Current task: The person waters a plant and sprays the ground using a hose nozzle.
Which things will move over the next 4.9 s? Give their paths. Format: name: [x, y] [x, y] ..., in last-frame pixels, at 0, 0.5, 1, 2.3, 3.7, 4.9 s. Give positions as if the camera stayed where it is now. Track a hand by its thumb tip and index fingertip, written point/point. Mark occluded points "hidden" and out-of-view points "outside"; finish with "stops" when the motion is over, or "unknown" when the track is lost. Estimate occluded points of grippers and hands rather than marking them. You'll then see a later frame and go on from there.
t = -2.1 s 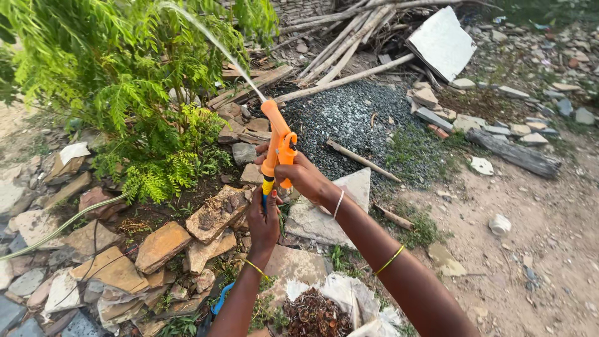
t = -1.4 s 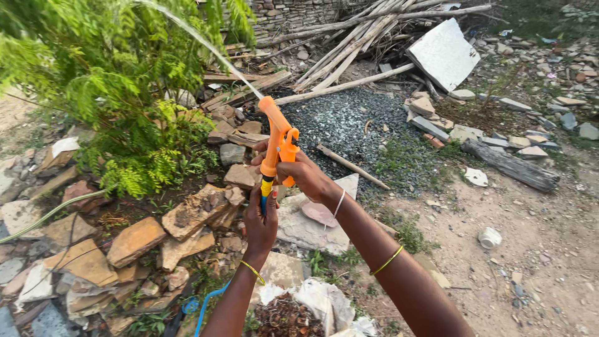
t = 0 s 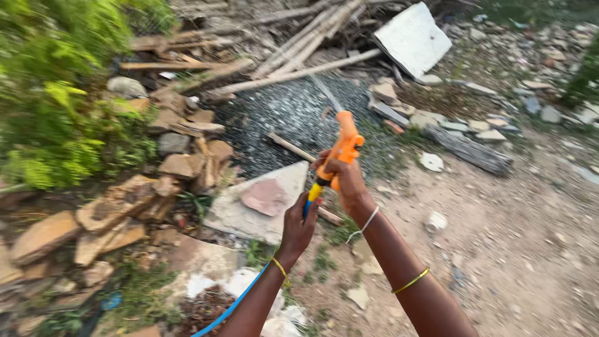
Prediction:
orange spray nozzle: [344, 148] [501, 185] [569, 200] outside outside outside
blue garden hose: [234, 304] [318, 271] [354, 261] [433, 294] [448, 301] outside
left hand: [317, 201]/[318, 199] [441, 217]/[438, 211] [497, 223]/[492, 214] [561, 249]/[550, 232] [574, 271]/[567, 256] outside
right hand: [328, 171]/[321, 157] [472, 188]/[475, 182] [536, 201]/[538, 195] [592, 227]/[593, 217] outside outside

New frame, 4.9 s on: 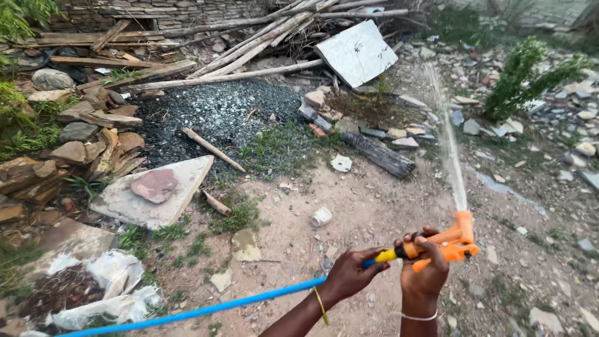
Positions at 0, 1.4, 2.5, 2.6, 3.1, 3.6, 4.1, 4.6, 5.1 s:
orange spray nozzle: [448, 242] [401, 249] [395, 262] [396, 268] [396, 286] [371, 253] [350, 242] [365, 230] [372, 241]
blue garden hose: [206, 310] [216, 295] [233, 309] [234, 310] [233, 316] [225, 314] [208, 310] [201, 298] [210, 304]
left hand: [389, 267]/[388, 251] [354, 281]/[354, 255] [357, 289]/[349, 281] [356, 294]/[346, 285] [354, 310]/[344, 299] [337, 285]/[332, 274] [319, 274]/[313, 267] [333, 261]/[324, 250] [339, 271]/[329, 262]
right hand: [421, 243]/[426, 232] [369, 246]/[381, 233] [369, 259]/[379, 247] [369, 263]/[379, 253] [368, 280]/[380, 268] [347, 253]/[358, 242] [325, 244]/[336, 232] [339, 229]/[349, 217] [347, 239]/[356, 228]

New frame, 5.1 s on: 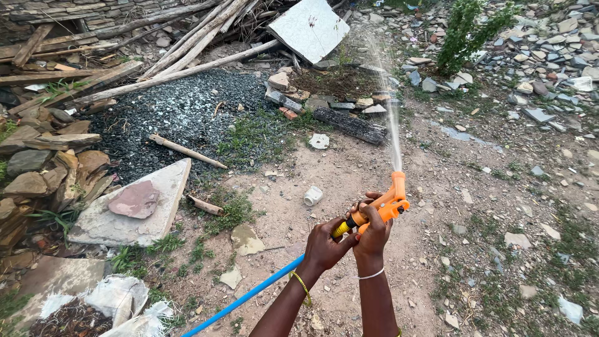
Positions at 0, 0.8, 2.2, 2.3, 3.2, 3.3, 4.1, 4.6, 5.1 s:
orange spray nozzle: [387, 202] [408, 219] [417, 227] [418, 226] [408, 219] [405, 217] [416, 223] [423, 231] [417, 228]
blue garden hose: [247, 297] [266, 306] [270, 308] [270, 308] [268, 306] [268, 305] [272, 302] [271, 305] [271, 308]
left hand: [363, 236]/[349, 230] [376, 247]/[376, 242] [379, 257]/[384, 241] [379, 256]/[383, 240] [371, 251]/[375, 236] [369, 251]/[375, 231] [377, 253]/[380, 237] [381, 259]/[387, 243] [375, 257]/[381, 245]
right hand: [364, 206]/[370, 194] [380, 219]/[392, 209] [383, 228]/[400, 214] [384, 228]/[399, 215] [374, 222]/[390, 209] [372, 221]/[388, 208] [380, 224]/[397, 211] [388, 230]/[405, 218] [381, 229]/[398, 216]

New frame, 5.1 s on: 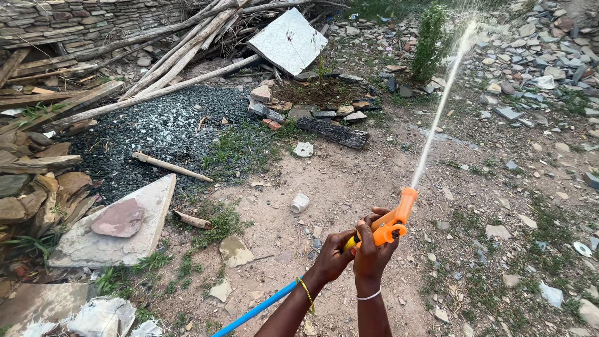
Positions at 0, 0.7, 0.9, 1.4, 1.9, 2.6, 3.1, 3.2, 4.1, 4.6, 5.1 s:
orange spray nozzle: [394, 221] [384, 218] [383, 217] [382, 215] [384, 216] [385, 219] [383, 219] [383, 219] [381, 218] stops
blue garden hose: [258, 308] [263, 307] [263, 306] [261, 306] [261, 305] [258, 305] [258, 306] [258, 306] [255, 304] [250, 298] [251, 295]
left hand: [356, 251]/[363, 240] [350, 249]/[356, 242] [350, 249]/[356, 243] [349, 246]/[355, 237] [350, 246]/[355, 241] [351, 248]/[356, 241] [350, 248]/[357, 237] [350, 248]/[356, 237] [346, 246]/[353, 237] [344, 243]/[353, 229] [342, 244]/[352, 230]
right hand: [360, 224]/[376, 210] [353, 222]/[366, 210] [353, 222]/[366, 210] [351, 220]/[364, 206] [352, 221]/[365, 207] [353, 222]/[368, 209] [351, 223]/[365, 209] [351, 223]/[365, 209] [350, 222]/[364, 207] [347, 216]/[364, 201] [343, 217]/[361, 201]

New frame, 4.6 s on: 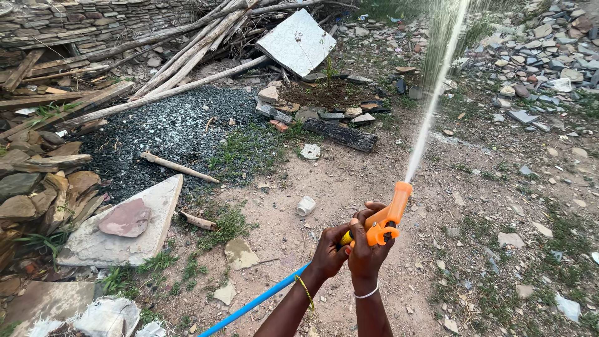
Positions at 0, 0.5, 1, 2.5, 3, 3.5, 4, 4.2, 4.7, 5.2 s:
orange spray nozzle: [387, 219] [385, 222] [385, 220] [392, 224] [387, 225] [381, 226] [380, 228] [381, 228] [380, 229] [383, 217]
blue garden hose: [255, 302] [255, 300] [256, 302] [284, 287] [283, 300] [279, 307] [279, 307] [279, 308] [277, 308] [270, 292]
left hand: [351, 249]/[359, 234] [348, 249]/[358, 235] [350, 247]/[360, 232] [354, 249]/[365, 239] [353, 252]/[364, 243] [349, 254]/[358, 250] [349, 255]/[357, 252] [350, 255]/[358, 250] [348, 256]/[357, 252] [347, 246]/[357, 232]
right hand: [354, 221]/[371, 206] [350, 222]/[368, 206] [353, 220]/[370, 205] [360, 225]/[378, 210] [357, 227]/[371, 214] [353, 230]/[366, 218] [352, 231]/[365, 219] [353, 232]/[366, 218] [352, 232]/[365, 219] [351, 219]/[367, 204]

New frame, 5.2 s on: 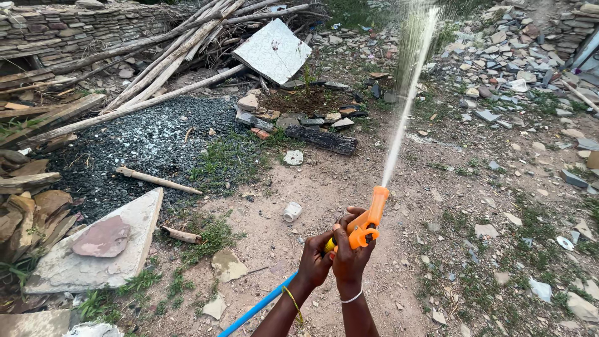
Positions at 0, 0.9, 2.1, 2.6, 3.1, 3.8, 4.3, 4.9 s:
orange spray nozzle: [368, 222] [364, 228] [372, 231] [369, 232] [370, 238] [378, 257] [385, 257] [418, 257]
blue garden hose: [258, 306] [258, 305] [262, 310] [263, 313] [268, 321] [272, 325] outside outside
left hand: [335, 254]/[343, 238] [334, 258]/[336, 245] [339, 258]/[348, 248] [336, 262]/[346, 249] [338, 268]/[348, 257] [345, 285]/[348, 272] [356, 287]/[359, 276] [389, 289]/[379, 270]
right hand: [337, 226]/[351, 210] [334, 231]/[349, 215] [342, 233]/[357, 218] [339, 236]/[354, 221] [341, 243]/[355, 228] [346, 259]/[362, 242] [354, 261]/[369, 244] [382, 261]/[399, 241]

